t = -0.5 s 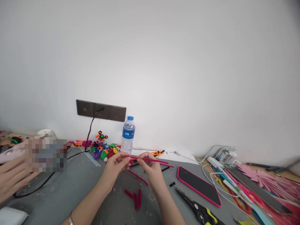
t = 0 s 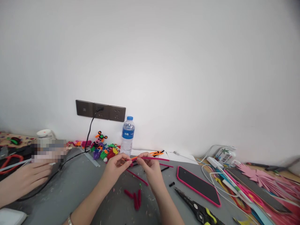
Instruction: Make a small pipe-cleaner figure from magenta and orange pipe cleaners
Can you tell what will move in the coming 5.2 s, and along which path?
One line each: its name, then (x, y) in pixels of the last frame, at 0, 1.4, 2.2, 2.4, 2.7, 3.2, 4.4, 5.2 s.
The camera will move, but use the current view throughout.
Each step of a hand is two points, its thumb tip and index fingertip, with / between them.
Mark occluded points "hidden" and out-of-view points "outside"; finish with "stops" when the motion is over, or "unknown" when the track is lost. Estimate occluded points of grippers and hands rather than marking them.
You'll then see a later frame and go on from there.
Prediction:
magenta pipe cleaner: (150, 159) (148, 159) (149, 165) (149, 166) (149, 167) (149, 168) (147, 166) (144, 160)
left hand: (133, 161)/(131, 162) (128, 157)/(128, 158) (130, 158)/(128, 155) (131, 158)/(128, 160) (131, 157)/(128, 159) (130, 157)/(130, 157) (133, 160)/(133, 161) (132, 157)/(130, 158)
right hand: (138, 157)/(139, 158) (140, 156)/(139, 158) (135, 161)/(140, 165) (135, 161)/(139, 165) (135, 161)/(136, 163) (133, 162)/(135, 166) (136, 161)/(137, 168) (137, 160)/(135, 163)

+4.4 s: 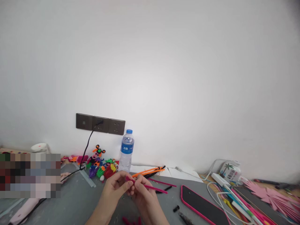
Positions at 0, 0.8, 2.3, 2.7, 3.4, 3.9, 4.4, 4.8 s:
short folded magenta pipe cleaner: (128, 179) (126, 174) (134, 214) stops
magenta pipe cleaner: (148, 187) (145, 179) (157, 174) (147, 183) (143, 176) (141, 177) (144, 176) (145, 177)
left hand: (133, 180)/(132, 181) (132, 176)/(130, 177) (138, 208)/(140, 205) (133, 175)/(134, 179) (134, 177)/(131, 187) (140, 193)/(134, 201) (136, 183)/(132, 191) (133, 183)/(132, 187)
right hand: (137, 181)/(137, 189) (137, 180)/(135, 184) (151, 170)/(152, 174) (138, 178)/(140, 182) (139, 178)/(138, 179) (137, 181)/(137, 183) (141, 176)/(140, 177) (139, 176)/(140, 179)

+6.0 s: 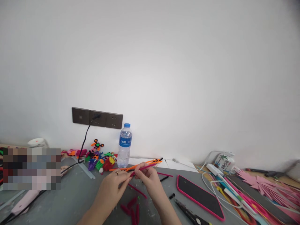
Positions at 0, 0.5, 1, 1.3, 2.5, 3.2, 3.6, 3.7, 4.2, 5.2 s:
magenta pipe cleaner: (142, 169) (139, 170) (135, 176) (131, 170) (133, 171) (132, 172) (134, 171) (134, 170) (135, 170) (125, 167)
left hand: (130, 177)/(134, 180) (132, 172)/(133, 174) (129, 168)/(127, 171) (125, 165)/(125, 167) (128, 168)/(125, 171) (132, 179)/(129, 182) (132, 177)/(129, 175) (131, 176)/(130, 177) (129, 174)/(129, 178) (127, 167)/(125, 168)
right hand: (135, 168)/(136, 171) (135, 168)/(135, 174) (129, 171)/(131, 176) (129, 171)/(130, 172) (130, 171)/(130, 172) (132, 174)/(134, 170) (132, 172)/(134, 173) (132, 172)/(134, 173) (133, 169)/(134, 172) (131, 174)/(126, 175)

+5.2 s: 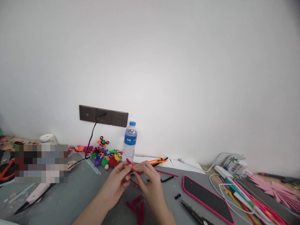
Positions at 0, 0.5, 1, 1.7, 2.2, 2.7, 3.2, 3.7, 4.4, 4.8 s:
magenta pipe cleaner: (131, 164) (133, 166) (137, 178) (136, 178) (136, 174) (136, 173) (131, 168) (119, 157) (124, 158) (125, 159)
magenta pipe cleaner: (136, 184) (136, 184) (136, 184) (136, 184) (136, 184) (136, 184) (136, 184) (129, 180) (133, 166) (133, 167)
left hand: (132, 165)/(130, 165) (134, 166)/(133, 167) (138, 183)/(134, 187) (137, 178)/(135, 188) (139, 176)/(134, 184) (138, 174)/(132, 182) (136, 169)/(133, 171) (123, 157)/(122, 158) (127, 160)/(126, 157) (126, 159)/(127, 158)
right hand: (136, 172)/(132, 173) (138, 168)/(138, 172) (137, 180)/(136, 176) (138, 174)/(137, 177) (137, 169)/(138, 175) (137, 172)/(139, 177) (133, 172)/(135, 180) (137, 183)/(135, 185) (137, 167)/(139, 173) (137, 168)/(140, 174)

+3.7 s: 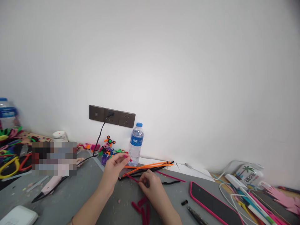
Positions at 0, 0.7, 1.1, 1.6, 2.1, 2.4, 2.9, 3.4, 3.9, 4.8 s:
magenta pipe cleaner: (126, 156) (130, 158) (132, 159) (129, 160) (139, 169) (141, 188) (138, 171) (133, 172) (134, 171) (137, 170)
magenta pipe cleaner: (135, 180) (141, 166) (140, 167) (139, 169) (157, 172) (162, 167) (161, 168) (155, 170) (157, 172) (158, 175)
left hand: (130, 157)/(129, 157) (134, 160)/(132, 157) (133, 159)/(133, 158) (134, 160)/(131, 161) (138, 165)/(134, 166) (145, 183)/(143, 184) (140, 171)/(137, 169) (140, 173)/(140, 171) (141, 173)/(142, 173) (143, 172)/(140, 166)
right hand: (142, 184)/(141, 185) (144, 168)/(145, 174) (143, 169)/(146, 175) (142, 172)/(143, 176) (148, 167)/(141, 165) (156, 162)/(152, 165) (151, 165)/(149, 164) (144, 169)/(144, 170) (144, 170)/(144, 174) (144, 170)/(146, 175)

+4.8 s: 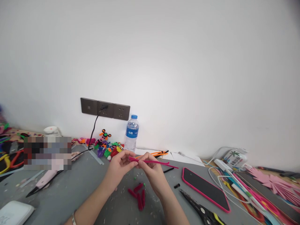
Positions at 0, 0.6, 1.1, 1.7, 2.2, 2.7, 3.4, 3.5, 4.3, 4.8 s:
magenta pipe cleaner: (151, 162) (152, 165) (152, 163) (151, 158) (152, 160) (152, 158) (151, 156) (151, 156) (154, 159) (151, 159)
left hand: (137, 161)/(135, 156) (137, 160)/(135, 161) (136, 159)/(134, 159) (136, 161)/(135, 160) (137, 164)/(139, 163) (137, 163)/(138, 164) (137, 163)/(137, 165) (137, 164)/(137, 164) (138, 164)/(136, 166) (140, 169)/(139, 172)
right hand: (139, 159)/(141, 164) (140, 161)/(142, 164) (140, 162)/(140, 165) (142, 162)/(142, 166) (141, 162)/(144, 167) (143, 163)/(144, 165) (143, 162)/(143, 164) (143, 163)/(143, 166) (141, 167)/(142, 166) (143, 174)/(144, 175)

